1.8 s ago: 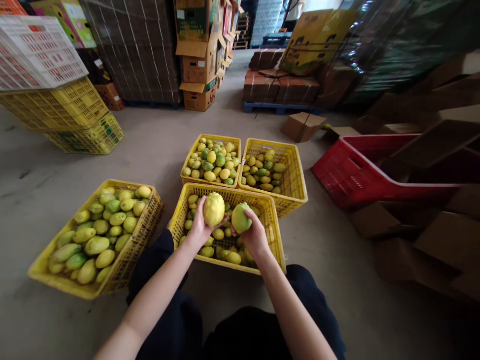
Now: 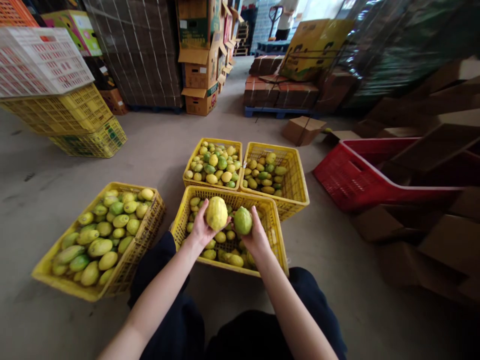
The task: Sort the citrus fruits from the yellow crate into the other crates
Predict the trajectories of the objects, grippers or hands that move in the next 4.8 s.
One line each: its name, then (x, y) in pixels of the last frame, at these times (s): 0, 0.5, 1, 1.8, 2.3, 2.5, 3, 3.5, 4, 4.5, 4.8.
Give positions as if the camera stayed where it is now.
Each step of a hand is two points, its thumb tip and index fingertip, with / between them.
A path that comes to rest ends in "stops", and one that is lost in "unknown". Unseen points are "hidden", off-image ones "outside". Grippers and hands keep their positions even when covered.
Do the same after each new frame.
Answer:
large bumpy yellow lemon: (217, 213) (212, 209) (209, 211) (212, 214) (213, 213) (217, 216) (215, 217) (218, 223) (219, 231) (237, 219) (233, 222)
small green and yellow lemon: (243, 221) (244, 221) (246, 223) (243, 225) (243, 224) (239, 225) (243, 225) (237, 214) (218, 211) (217, 214) (212, 217)
left hand: (207, 199)/(217, 199) (205, 202)/(214, 194) (203, 203)/(213, 196) (205, 204)/(213, 195) (209, 206)/(217, 198) (208, 202)/(219, 198) (209, 202)/(221, 202) (214, 205)/(221, 205) (213, 206)/(222, 207) (208, 199)/(220, 199) (207, 199)/(219, 197)
right hand: (249, 205)/(242, 209) (249, 207)/(244, 209) (249, 209)/(244, 210) (245, 214)/(242, 214) (244, 213)/(242, 214) (242, 211)/(239, 212) (244, 212)/(242, 213) (231, 217)/(235, 202) (208, 244)/(217, 214) (226, 226)/(240, 205) (222, 230)/(232, 207)

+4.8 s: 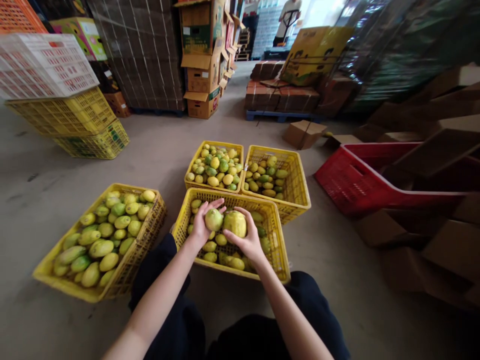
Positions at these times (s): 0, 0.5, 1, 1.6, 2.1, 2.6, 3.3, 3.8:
large bumpy yellow lemon: (235, 224) (235, 223) (248, 225) (265, 222) (268, 229) (270, 236) (238, 235) (292, 169)
small green and yellow lemon: (214, 219) (216, 211) (215, 213) (192, 196) (192, 185) (192, 176) stops
left hand: (208, 201)/(220, 200) (210, 204)/(221, 201) (211, 205)/(222, 202) (198, 193)/(197, 194) unknown
right hand: (224, 232)/(234, 210) (237, 214)/(236, 211) (258, 212)/(247, 210) (273, 210)/(263, 208) unknown

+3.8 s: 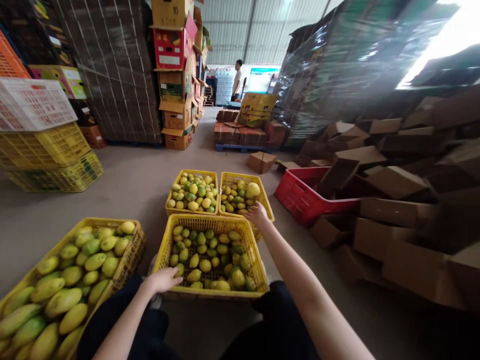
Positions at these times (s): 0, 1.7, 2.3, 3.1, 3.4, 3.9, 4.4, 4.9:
large smooth yellow lemon: hidden (207, 252) (192, 237) (160, 242) (165, 238) (174, 233) (189, 235) (208, 247)
small greenish-yellow lemon: hidden hidden hidden hidden hidden (215, 238) (222, 247) (225, 246)
left hand: (182, 280)/(183, 276) (211, 246)/(207, 248) (185, 227)/(199, 231) (154, 233)/(161, 230) (159, 233)/(165, 227) (166, 225)/(178, 223) (181, 228)/(192, 227) (200, 235)/(204, 237)
right hand: (253, 202)/(248, 201) (266, 236)/(266, 234) (243, 239)/(243, 238) unknown

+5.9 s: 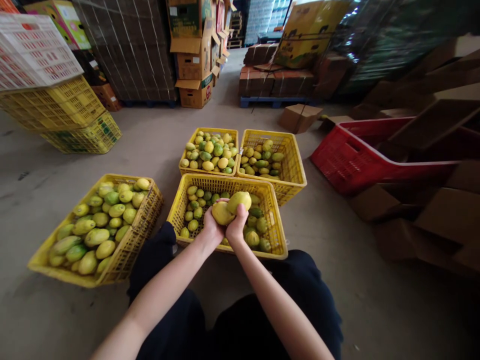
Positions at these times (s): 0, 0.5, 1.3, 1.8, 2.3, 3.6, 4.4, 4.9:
large smooth yellow lemon: (228, 217) (225, 218) (236, 218) (228, 223) (232, 220) (225, 229) (210, 203) (215, 213)
small greenish-yellow lemon: (248, 207) (244, 206) (258, 207) (246, 208) (251, 205) (244, 212) (249, 201) (232, 202)

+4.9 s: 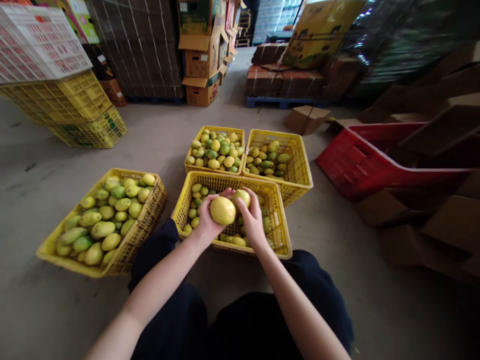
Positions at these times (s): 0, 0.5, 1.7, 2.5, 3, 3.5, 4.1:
large smooth yellow lemon: (223, 210) (220, 214) (249, 205) (250, 210) (249, 211) (251, 209) (234, 204)
small greenish-yellow lemon: (241, 200) (213, 192) (208, 197) (208, 188) (209, 195) (218, 204) (218, 206)
left hand: (219, 196)/(226, 191) (207, 185)/(220, 185) (206, 189)/(214, 187) (200, 181)/(215, 183) (205, 187)/(211, 180) (215, 192)/(219, 187) (216, 193)/(231, 186)
right hand: (239, 198)/(241, 189) (212, 223)/(220, 198) (258, 194)/(243, 195) (254, 193)/(245, 193) (253, 195)/(249, 196) (255, 193)/(252, 194) (215, 219)/(220, 197)

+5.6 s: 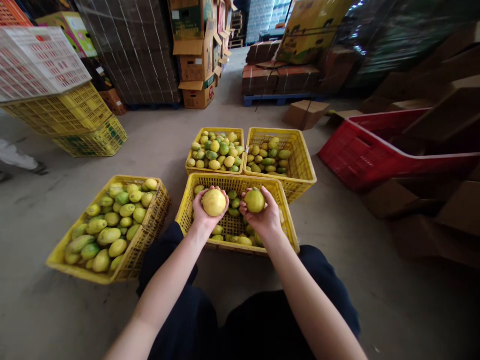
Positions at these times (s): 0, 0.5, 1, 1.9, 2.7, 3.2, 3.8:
large smooth yellow lemon: (214, 202) (215, 191) (214, 192) (210, 208) (212, 204) stops
small greenish-yellow lemon: (255, 201) (250, 199) (249, 201) (247, 200) (248, 204) (254, 210) (245, 211)
left hand: (208, 191)/(211, 188) (204, 181)/(219, 185) (203, 183)/(219, 182) (206, 192)/(211, 194) (205, 188)/(205, 192) (205, 190)/(206, 194) (201, 193)/(203, 194)
right hand: (260, 187)/(251, 189) (255, 192)/(247, 188) (254, 193)/(247, 191) (250, 193)/(243, 188) (251, 191)/(249, 192) (255, 196)/(254, 196) (245, 197)/(243, 198)

